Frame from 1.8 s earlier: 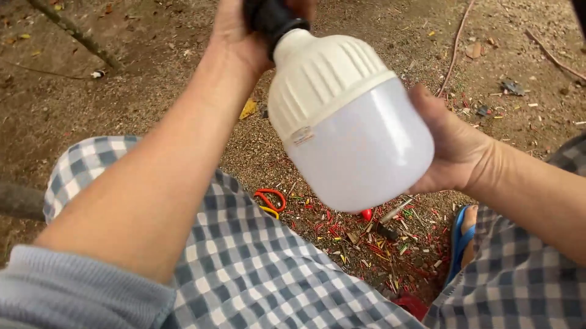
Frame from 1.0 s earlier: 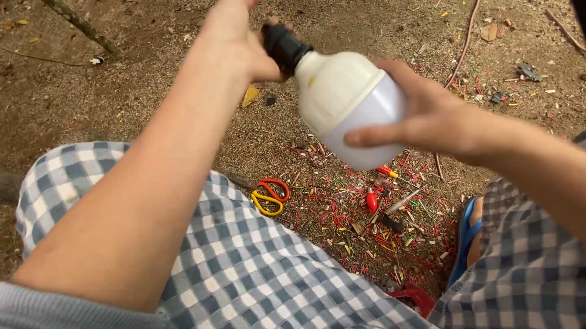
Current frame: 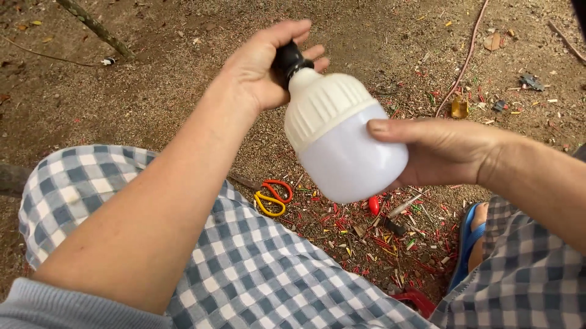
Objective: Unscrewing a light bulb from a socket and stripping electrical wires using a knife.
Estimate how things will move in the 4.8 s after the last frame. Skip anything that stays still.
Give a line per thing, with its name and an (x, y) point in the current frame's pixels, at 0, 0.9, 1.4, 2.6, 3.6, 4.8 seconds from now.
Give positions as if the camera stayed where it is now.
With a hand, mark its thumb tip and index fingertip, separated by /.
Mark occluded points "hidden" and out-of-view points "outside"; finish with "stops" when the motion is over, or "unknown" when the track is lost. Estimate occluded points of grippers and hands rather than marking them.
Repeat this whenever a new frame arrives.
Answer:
large white light bulb: (342, 135) (335, 139) (334, 141) (329, 137) (408, 132) (324, 87)
black bulb socket: (290, 62) (282, 82) (281, 81) (278, 66) (299, 225) (307, 171)
left hand: (307, 28)/(301, 35) (311, 42)/(297, 48) (306, 34)/(296, 43) (306, 30)/(301, 34) (295, 207)/(294, 217) (349, 70)/(331, 26)
right hand: (377, 131)/(331, 128) (353, 147)/(326, 118) (324, 156)/(311, 128) (340, 138)/(309, 121) (413, 110)/(406, 120) (349, 138)/(407, 38)

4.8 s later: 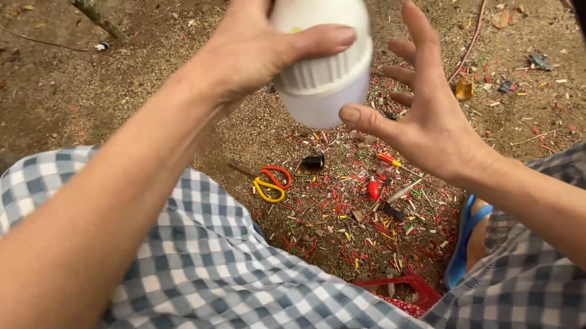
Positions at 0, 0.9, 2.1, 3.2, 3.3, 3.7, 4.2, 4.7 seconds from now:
large white light bulb: (322, 66) (349, 123) (331, 159) stops
pinkish electrical cable: (471, 48) (471, 48) (471, 48) (471, 48) (471, 48) (471, 48) (471, 48) (411, 86)
left hand: (347, 43)/outside (268, 41)/(246, 44) (266, 54)/(272, 52) (269, 46)/(275, 48) (267, 50)/(274, 51) (272, 48)/(276, 50) (267, 50)/(268, 56) (270, 51)/(276, 55)
right hand: (347, 119)/(411, 7) (344, 122)/(363, 118) (423, 173)/(428, 174) (423, 154)/(437, 157) (424, 153)/(438, 157) (426, 155)/(442, 164) (421, 157)/(437, 153) (426, 155)/(440, 160)

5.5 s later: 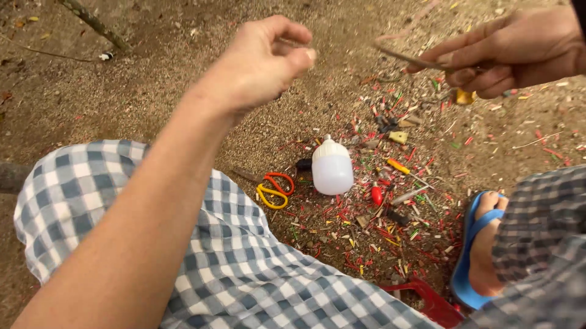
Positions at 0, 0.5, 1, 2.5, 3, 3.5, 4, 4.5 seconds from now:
pinkish electrical cable: (403, 55) (379, 71) (385, 57) (386, 106) (418, 103) (395, 86) (397, 84) (369, 40)
left hand: (312, 59)/(313, 42) (366, 121)/(356, 139) (357, 79)/(358, 104) unknown
right hand: (441, 68)/(411, 76) (422, 73)/(397, 83) (381, 48)/(363, 62) (449, 115)/(432, 126) (443, 113)/(424, 130) (502, 120)/(465, 120) (477, 108)/(444, 115) (431, 86)/(415, 93)

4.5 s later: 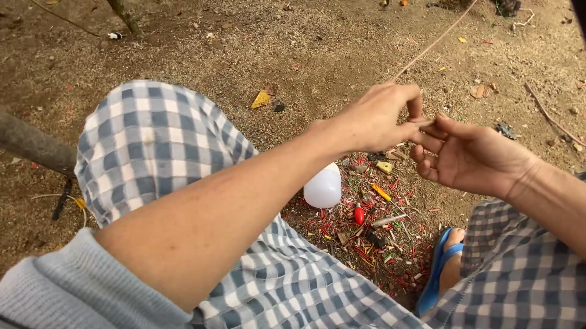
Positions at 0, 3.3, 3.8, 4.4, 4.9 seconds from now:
pinkish electrical cable: (417, 59) (418, 106) (376, 147) (424, 104) (417, 98)
knife with blue handle: hidden hidden (427, 108) (410, 137) (413, 157)
left hand: (415, 136)/(414, 129) (342, 100)/(334, 131) (345, 81)/(358, 82) (381, 106)/(389, 102) (367, 107)/(366, 130)

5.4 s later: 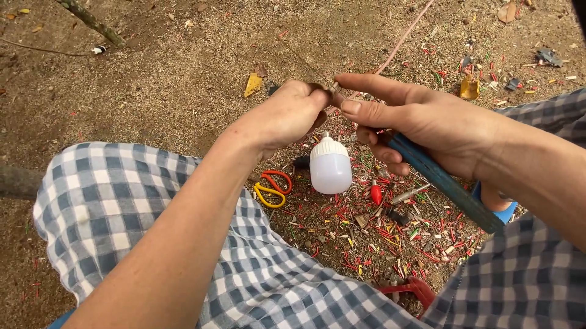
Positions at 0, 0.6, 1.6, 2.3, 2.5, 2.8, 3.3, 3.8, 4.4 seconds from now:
pinkish electrical cable: (383, 68) (333, 120) (336, 133) (344, 134) (341, 133) (344, 134) (342, 130) (357, 141) (356, 140)
left hand: (329, 98)/(337, 119) (324, 75)/(334, 100) (350, 91)/(343, 109) (349, 84)/(343, 104) (350, 83)/(344, 104) (350, 85)/(346, 106) (351, 85)/(343, 104) (363, 86)/(360, 105) (358, 86)/(334, 108)
right hand: (347, 112)/(331, 79) (348, 109)/(338, 69) (348, 120)/(337, 66) (349, 116)/(338, 67) (349, 116)/(338, 67) (348, 117)/(337, 69) (350, 114)/(337, 70) (358, 120)/(349, 68) (356, 120)/(347, 67)

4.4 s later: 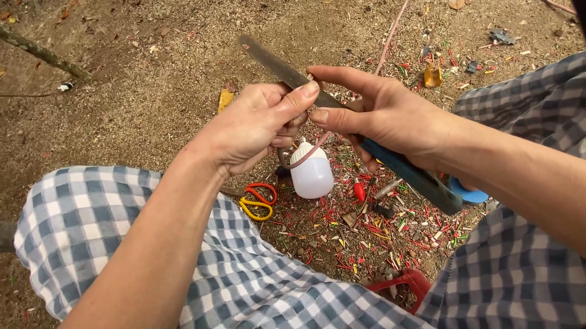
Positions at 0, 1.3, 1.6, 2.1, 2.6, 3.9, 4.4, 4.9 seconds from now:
pinkish electrical cable: (322, 140) (320, 140) (320, 137) (321, 136) (322, 135) (321, 134) (322, 135) (309, 128)
knife with blue handle: (351, 128) (345, 121) (345, 123) (348, 123) (348, 123) (353, 128) (357, 136) (366, 134)
left hand: (316, 88)/(297, 112) (314, 90)/(298, 114) (316, 89)/(301, 115) (315, 87)/(298, 115) (317, 86)/(297, 117) (317, 82)/(310, 118) (319, 84)/(315, 117) (318, 72)/(298, 117)
right hand: (319, 121)/(305, 71) (317, 123)/(303, 72) (317, 121)/(304, 72) (317, 116)/(305, 77) (318, 114)/(305, 79) (315, 109)/(305, 86) (314, 110)/(300, 98) (312, 98)/(298, 97)

